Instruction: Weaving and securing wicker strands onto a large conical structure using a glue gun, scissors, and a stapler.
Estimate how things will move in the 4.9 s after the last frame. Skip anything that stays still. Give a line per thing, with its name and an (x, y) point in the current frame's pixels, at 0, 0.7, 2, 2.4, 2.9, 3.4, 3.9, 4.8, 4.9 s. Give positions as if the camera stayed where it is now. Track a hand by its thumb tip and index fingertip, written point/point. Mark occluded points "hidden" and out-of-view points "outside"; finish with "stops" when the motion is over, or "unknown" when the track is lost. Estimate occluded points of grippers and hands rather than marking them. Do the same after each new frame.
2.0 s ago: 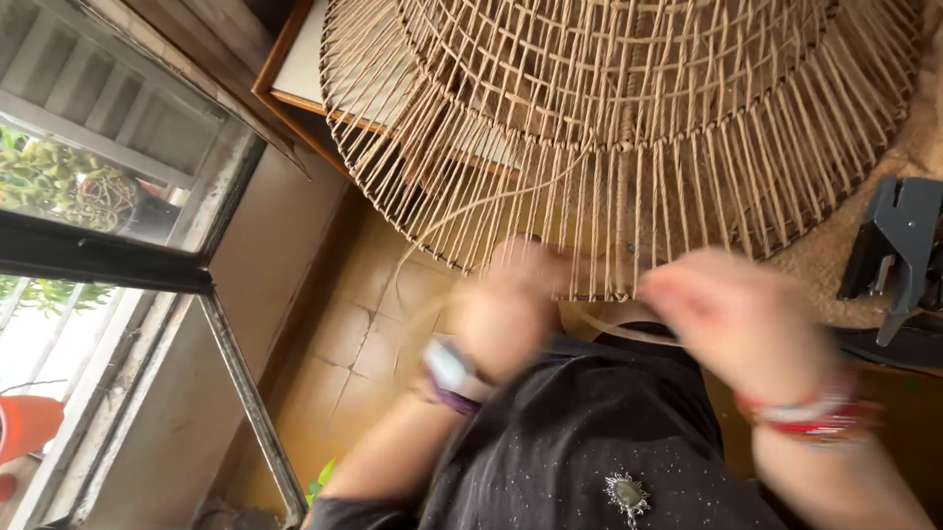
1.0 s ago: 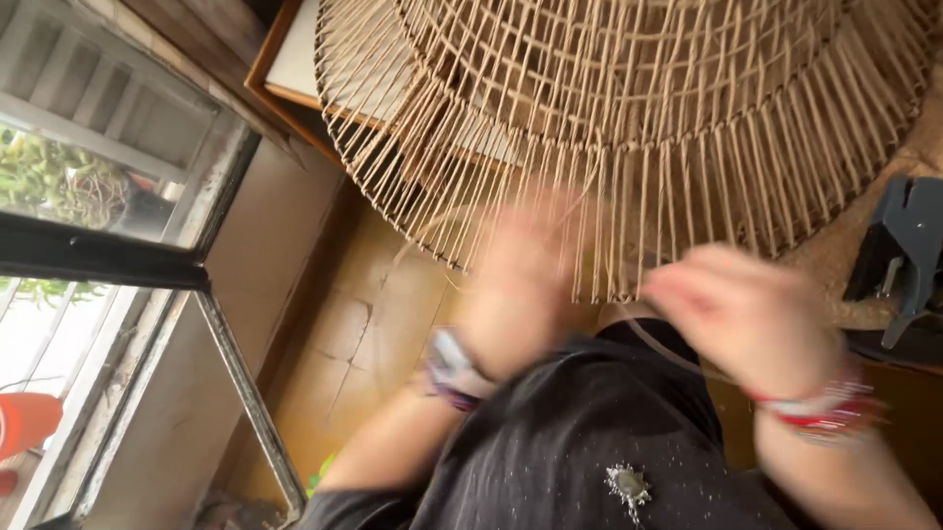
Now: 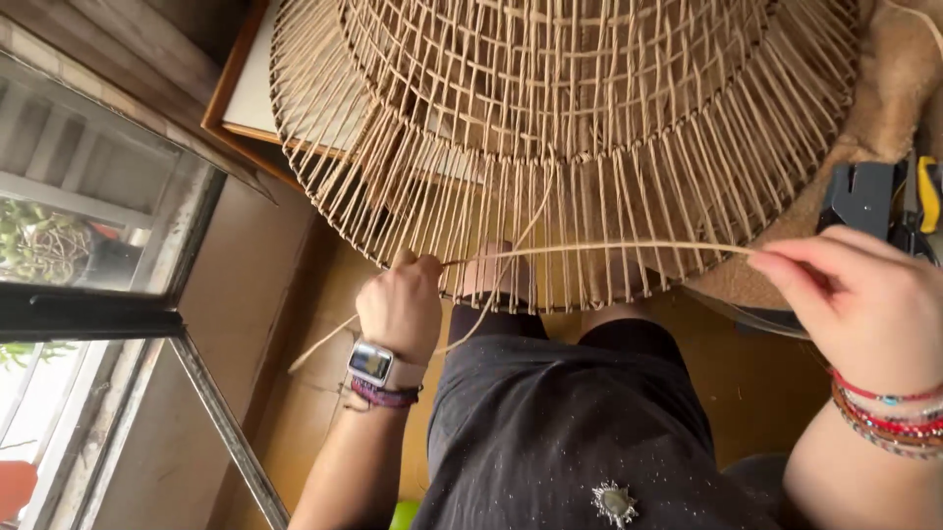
long loose wicker strand: (604, 246) (611, 235) (694, 277) (778, 280) (886, 233) (876, 200) (840, 192) (770, 209) (779, 215)
yellow and black pliers: (927, 191) (927, 191) (927, 191) (927, 191) (927, 191) (906, 157) outside (775, 225) (784, 232)
dark gray stapler: (859, 200) (859, 200) (859, 200) (859, 200) (859, 200) (859, 200) (859, 200) (888, 190) (878, 188)
left hand: (441, 279)/(456, 251) (466, 284)/(484, 246) (560, 289)/(565, 263) (689, 308)/(707, 278) (837, 244)/(834, 243) (837, 226)/(830, 228) (806, 227)/(806, 221) (783, 247)/(791, 250) (792, 251)/(800, 252)
right hand: (741, 252)/(750, 245) (714, 263)/(722, 250) (774, 292)/(792, 283) (856, 292)/(872, 288) outside (905, 186)/(938, 168) outside (831, 228)/(925, 187) (804, 232)/(897, 190)

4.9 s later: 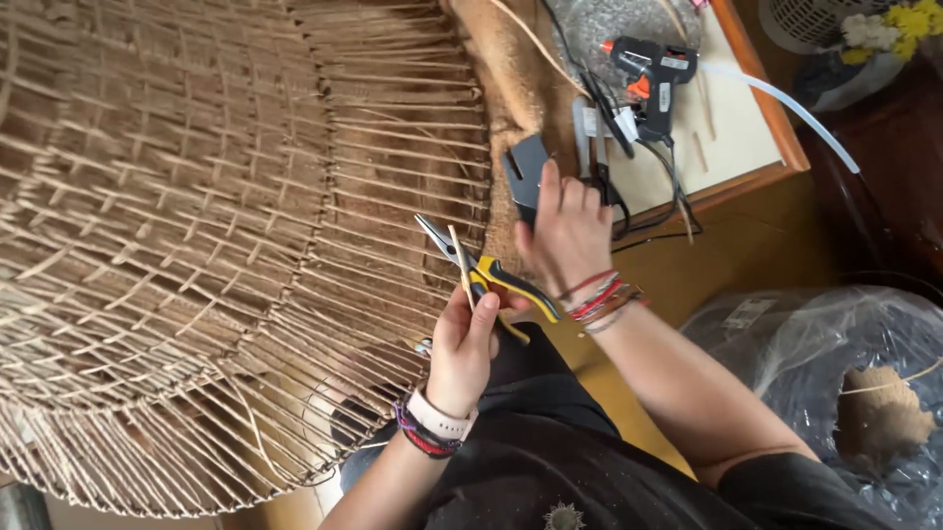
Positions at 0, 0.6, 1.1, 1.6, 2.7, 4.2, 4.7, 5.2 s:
long loose wicker strand: (461, 265) (499, 255) (442, 291) outside outside (452, 349) (303, 443) (47, 440)
large woven wicker cone: (206, 236) (206, 236) (206, 236) (264, 225) (210, 249) (223, 267) stops
yellow and black pliers: (480, 271) (517, 267) (463, 304) outside (1, 525) (454, 349) (333, 411) (282, 383)
dark gray stapler: (530, 180) (735, 145) (716, 136) hidden hidden hidden hidden hidden
gray-handled knife: (582, 140) (582, 140) (582, 140) (582, 140) (582, 140) (538, 117) hidden hidden
left hand: (489, 293)/(502, 281) (519, 289)/(535, 287) (463, 328)/(477, 315) (171, 513)/(196, 524) (0, 504)/(35, 513) (472, 358)/(473, 362) (301, 479)/(275, 447) (50, 464)/(26, 436)
right hand: (519, 232)/(553, 163) (707, 183)/(763, 128) (592, 193)/(590, 165) (453, 210)/(475, 159) (397, 279)/(433, 232) (561, 141)/(558, 114) (390, 432)/(383, 392) (323, 432)/(288, 421)

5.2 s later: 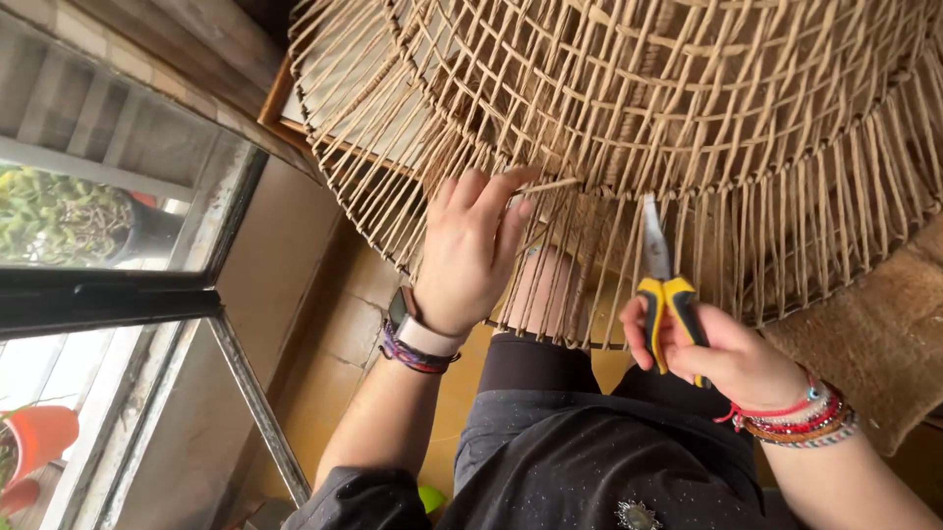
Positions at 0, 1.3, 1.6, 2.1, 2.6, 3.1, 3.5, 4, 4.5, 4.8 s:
long loose wicker strand: (545, 185) (702, 212) (642, 229) (448, 205) (451, 213) (781, 287) (699, 232) (495, 204) (467, 212) (801, 225)
yellow and black pliers: (665, 289) (808, 310) (704, 299) (674, 261) (696, 246) (887, 319) (761, 269) (726, 246) (736, 240) (869, 298)
left hand: (531, 207)/(530, 167) (591, 193)/(624, 150) (624, 221)/(614, 217) (608, 172)/(588, 157) (631, 230)/(625, 139) (718, 294)/(775, 236) (697, 253)/(678, 245) (652, 192)/(632, 195) (674, 215)/(638, 145) (687, 224)/(748, 181)
right hand: (671, 361)/(625, 319) (821, 343)/(844, 305) (718, 353)/(679, 313) (702, 306)/(653, 282) (735, 270)/(748, 252) (896, 347)/(911, 318) (781, 307)/(766, 274) (745, 278)/(704, 270) (780, 277)/(797, 259) (891, 326)/(904, 289)

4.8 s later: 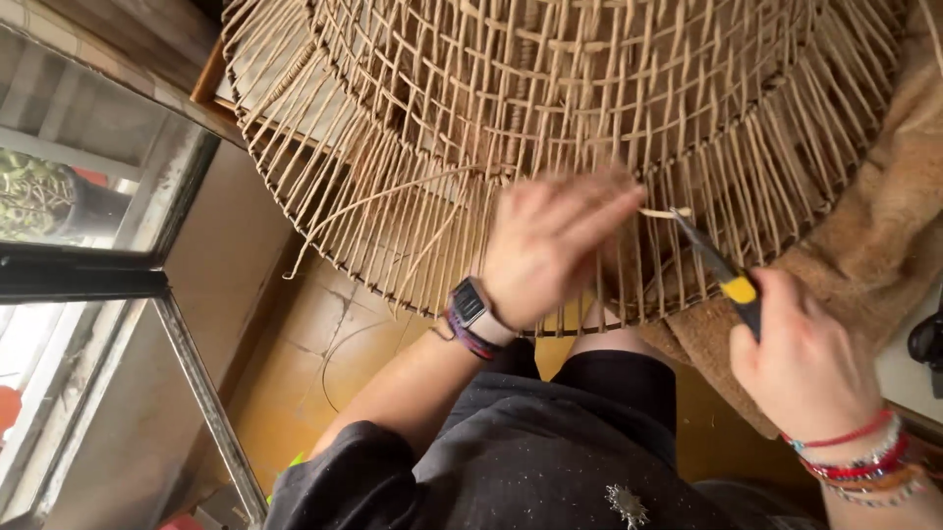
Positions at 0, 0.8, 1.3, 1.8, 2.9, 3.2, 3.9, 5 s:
long loose wicker strand: (660, 213) (406, 178) (670, 185) (682, 188) (633, 165) (660, 165) (616, 179) (566, 179)
large woven wicker cone: (560, 118) (560, 118) (560, 118) (560, 118) (560, 118) (560, 118) (578, 57) (601, 56)
yellow and black pliers: (735, 286) (662, 224) (792, 258) (648, 300) (540, 259) (544, 271) (560, 189) (482, 220)
left hand: (564, 210)/(610, 170) (584, 174)/(567, 170) (578, 216)/(557, 137) (646, 314)/(651, 265) (556, 263)/(543, 248) (559, 280)/(542, 268) (583, 186)/(564, 180) (490, 220)/(479, 216)
right hand: (751, 311)/(764, 278) (682, 263)/(660, 262) (820, 274)/(832, 255) (658, 337)/(674, 298) (702, 168)/(709, 173) (737, 166)/(750, 172) (637, 179)/(647, 176) (610, 169)/(652, 193)

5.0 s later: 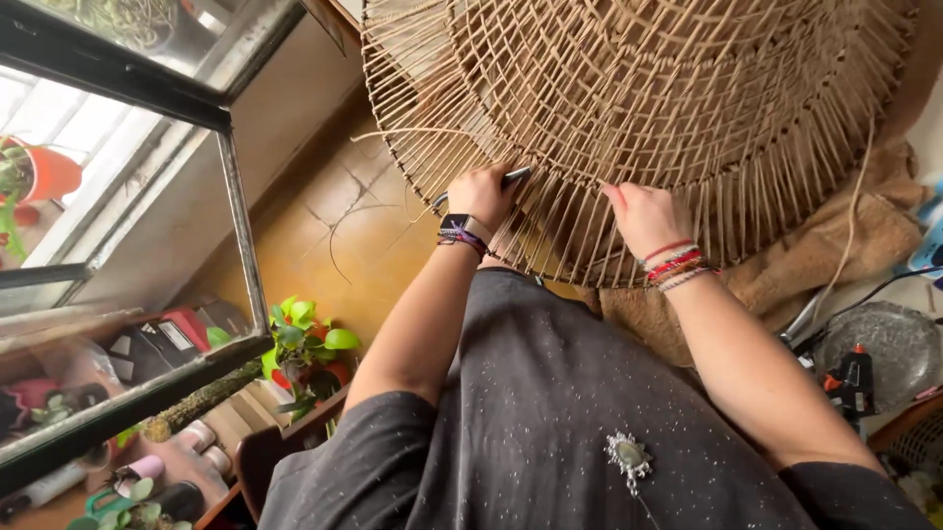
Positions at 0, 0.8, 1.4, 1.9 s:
long loose wicker strand: (575, 177) (598, 183) (616, 187) (632, 214)
right hand: (604, 183)/(624, 208) (639, 210)/(638, 205) (663, 211)/(659, 220) (676, 248)/(667, 255)

